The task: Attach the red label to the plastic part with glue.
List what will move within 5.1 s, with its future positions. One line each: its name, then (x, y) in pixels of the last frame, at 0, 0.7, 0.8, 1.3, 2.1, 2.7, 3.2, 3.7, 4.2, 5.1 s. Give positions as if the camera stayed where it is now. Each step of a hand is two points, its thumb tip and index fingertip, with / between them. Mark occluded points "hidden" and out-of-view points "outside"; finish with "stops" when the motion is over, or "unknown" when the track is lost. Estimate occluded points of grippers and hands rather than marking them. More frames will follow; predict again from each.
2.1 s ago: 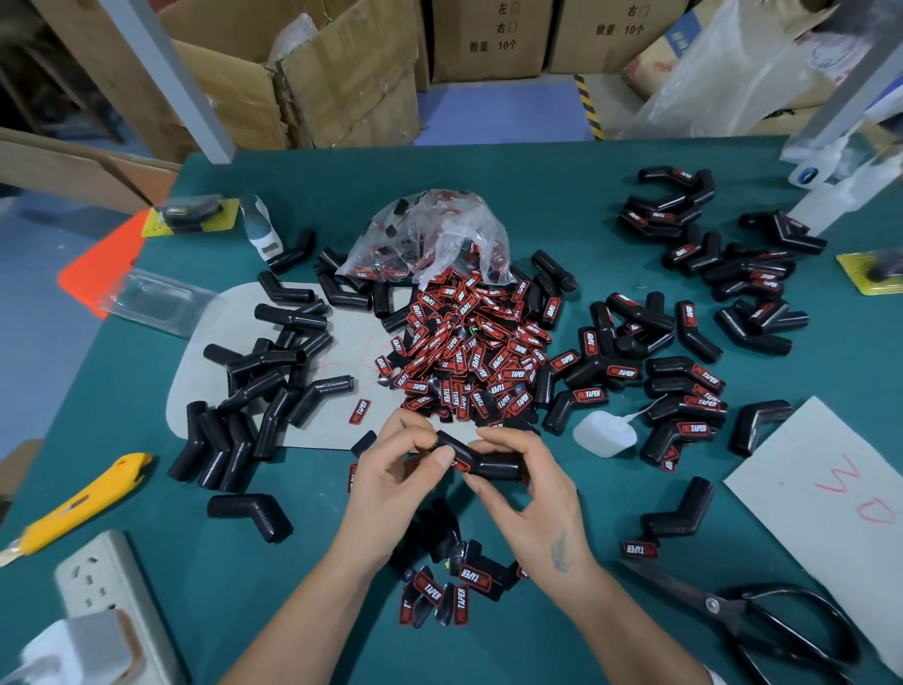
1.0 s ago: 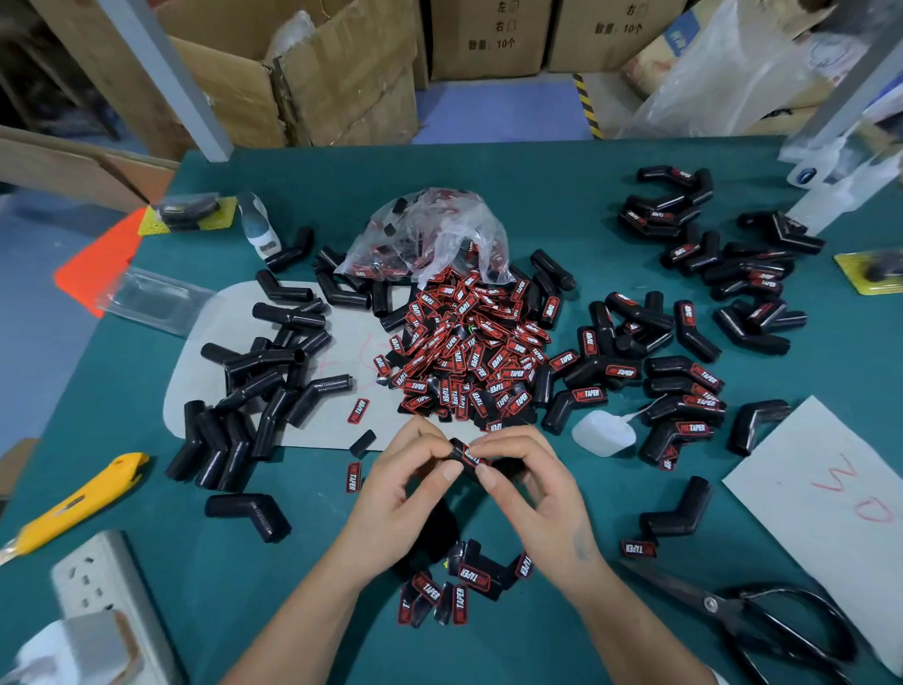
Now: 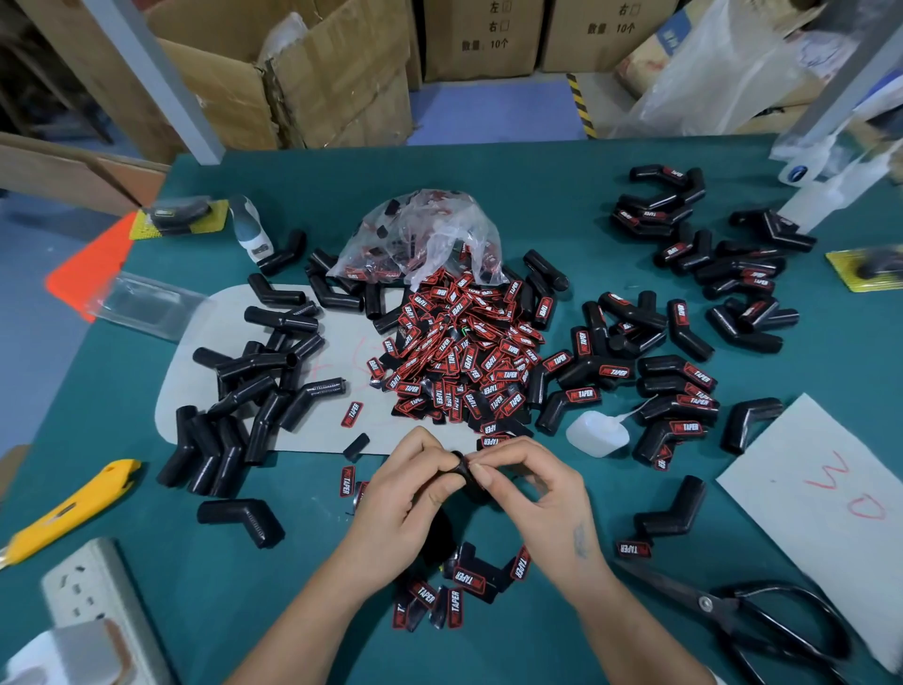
black angled plastic part with red label: (464, 468) (455, 473) (450, 468) (436, 459) (457, 427) (447, 429) (445, 426) (433, 421) (417, 413) (418, 412)
white glue bottle with needle tip: (597, 434) (597, 434) (597, 434) (597, 434) (597, 434) (597, 434) (599, 430) (589, 468) (605, 530) (574, 555)
left hand: (458, 465)/(462, 475) (450, 461)/(454, 441) (465, 474)/(464, 443) (441, 451)/(459, 439) (459, 455)/(426, 389) (453, 454)/(440, 444) (452, 456)/(441, 449) (442, 449)/(434, 440) (431, 439)/(419, 431) (433, 442)/(425, 435)
right hand: (476, 464)/(474, 462) (459, 485)/(468, 453) (467, 477)/(482, 450) (474, 472)/(475, 439) (474, 475)/(480, 454) (562, 465)/(585, 449) (595, 444)/(615, 416) (579, 484)/(595, 446) (596, 530)/(607, 504) (559, 546)/(566, 536)

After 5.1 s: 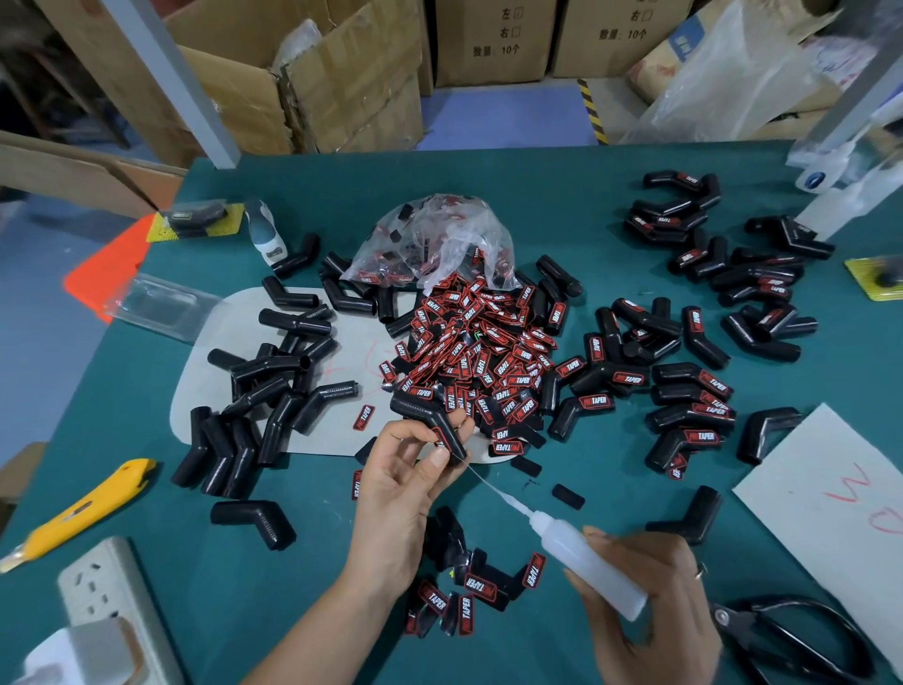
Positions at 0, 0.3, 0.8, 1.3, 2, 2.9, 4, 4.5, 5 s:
black angled plastic part with red label: (432, 417) (432, 417) (432, 417) (432, 417) (432, 417) (433, 418) (434, 404) (438, 425) (446, 442)
white glue bottle with needle tip: (590, 565) (586, 566) (584, 566) (582, 568) (583, 570) (630, 541) (609, 440) stops
left hand: (446, 447)/(439, 440) (447, 446)/(440, 441) (449, 445)/(440, 440) (449, 444)/(440, 440) (445, 447)/(440, 441) (449, 444)/(440, 440) (453, 422)/(426, 416) (475, 444)/(441, 398) (482, 461)/(444, 421)
right hand: (575, 555)/(581, 545) (573, 558)/(583, 545) (567, 558)/(577, 543) (571, 556)/(574, 544) (567, 557)/(574, 546) (610, 547)/(641, 523) (524, 471)/(526, 453) (477, 448)/(491, 398) (489, 455)/(502, 409)

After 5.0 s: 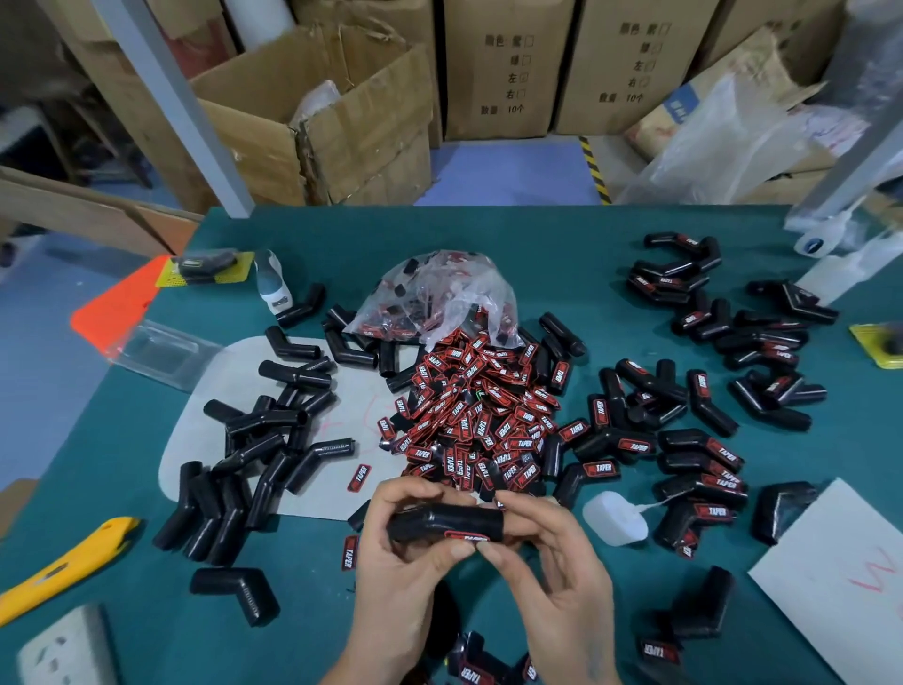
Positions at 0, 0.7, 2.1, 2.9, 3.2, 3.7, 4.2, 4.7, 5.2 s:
black angled plastic part with red label: (443, 521) (450, 529) (446, 527) (443, 528) (445, 532) (452, 536) (454, 537) (456, 512) (466, 518)
left hand: (480, 544)/(441, 494) (482, 541)/(446, 504) (470, 518)/(482, 504) (477, 520)/(481, 508) (483, 524)/(486, 513) (483, 527)/(494, 514) (473, 526)/(494, 508) (466, 520)/(472, 446) (469, 529)/(476, 456)
right hand: (488, 541)/(502, 489) (489, 543)/(510, 485) (501, 513)/(504, 463) (499, 511)/(499, 465) (505, 509)/(499, 456) (524, 500)/(505, 456) (528, 498)/(507, 456) (508, 502)/(500, 451) (497, 507)/(505, 455)

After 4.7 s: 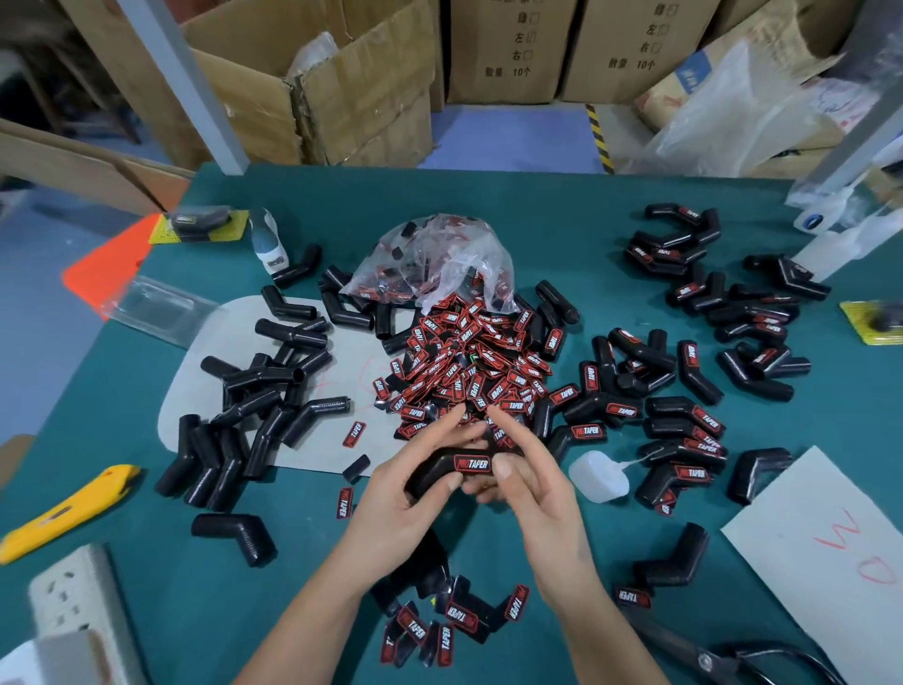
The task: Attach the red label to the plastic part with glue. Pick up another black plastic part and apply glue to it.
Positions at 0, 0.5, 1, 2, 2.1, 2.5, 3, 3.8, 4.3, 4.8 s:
black angled plastic part with red label: (447, 463) (456, 469) (450, 469) (576, 367) stops
plain black angled plastic part: (313, 412) (313, 412) (313, 412) (327, 399) (358, 407) (437, 470) (437, 463) (443, 460) (431, 436) (436, 426)
white glue bottle with needle tip: (598, 476) (598, 476) (598, 476) (598, 476) (598, 476) (592, 475) (493, 497) (562, 469) (577, 465) (624, 466)
left hand: (456, 474)/(465, 404) (459, 483)/(468, 413) (466, 465)/(478, 455) (316, 416)/(322, 390) (371, 411)/(371, 389) (444, 453)/(461, 435) (477, 461)/(479, 433) (439, 471)/(449, 402) (427, 441)/(430, 429) (427, 446)/(429, 404)
right hand: (497, 457)/(492, 409) (487, 462)/(496, 414) (493, 458)/(497, 411) (546, 527)/(533, 508) (631, 508)/(651, 497) (584, 482)/(591, 461) (483, 503)/(479, 483) (550, 469)/(552, 431) (569, 470)/(571, 444) (607, 465)/(604, 443)

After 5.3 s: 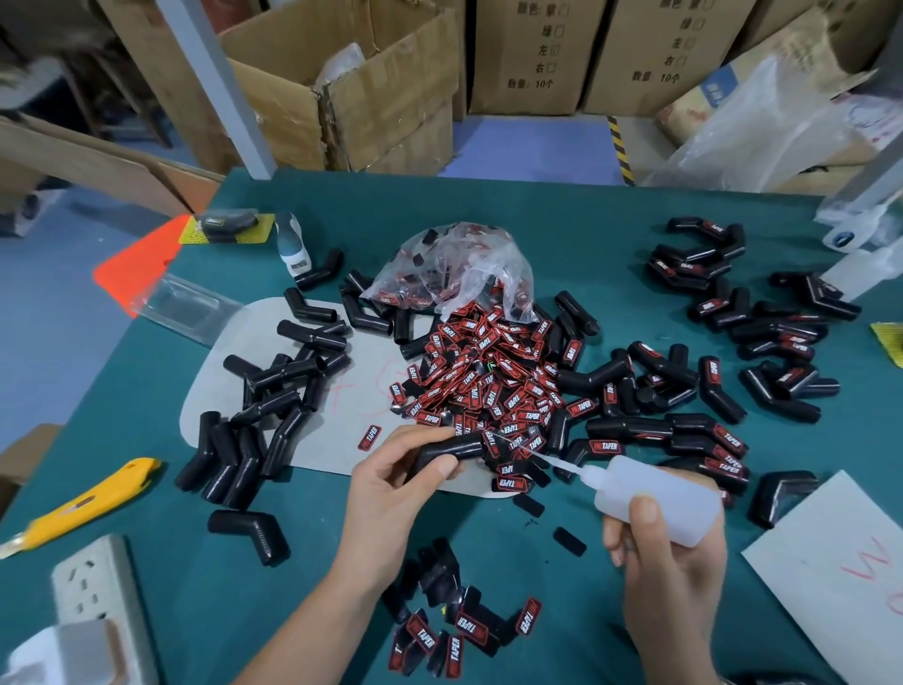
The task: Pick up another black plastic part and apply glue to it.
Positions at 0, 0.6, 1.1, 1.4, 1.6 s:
plain black angled plastic part: (443, 451) (440, 442) (445, 459) (443, 471) (471, 487)
white glue bottle with needle tip: (655, 500) (655, 501) (656, 491) (609, 478) (597, 473)
left hand: (453, 453)/(448, 426) (435, 450)/(445, 420) (452, 467)/(457, 419) (462, 462)/(466, 445) (482, 478)/(496, 465)
right hand: (639, 498)/(644, 484) (640, 501)/(642, 486) (651, 493)/(636, 475) (591, 483)/(608, 469) (587, 487)/(612, 475)

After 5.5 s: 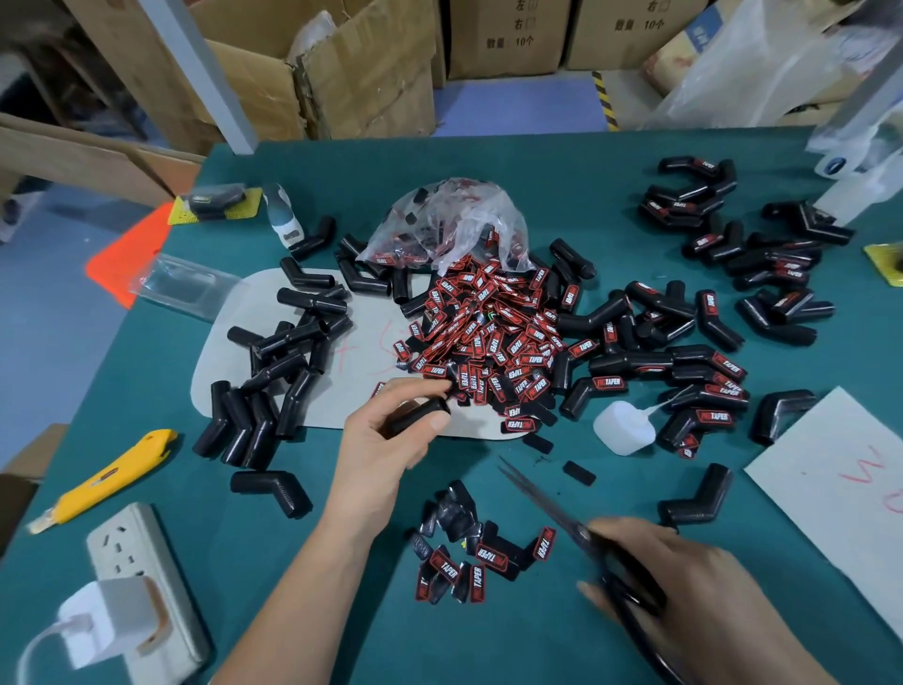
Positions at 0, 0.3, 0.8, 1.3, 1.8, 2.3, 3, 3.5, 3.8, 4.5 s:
plain black angled plastic part: hidden (457, 415) (495, 411) (455, 391) (451, 358) (488, 442) (471, 443) (466, 445) (471, 453) (474, 455)
white glue bottle with needle tip: (624, 428) (624, 428) (623, 427) (544, 457) (546, 460) (532, 448) (507, 454) (505, 454) (512, 463) (513, 466)
black scissors: hidden (651, 568) (647, 557) (647, 557) (647, 557) (647, 557) (635, 555) (665, 468) (616, 433) (607, 431)

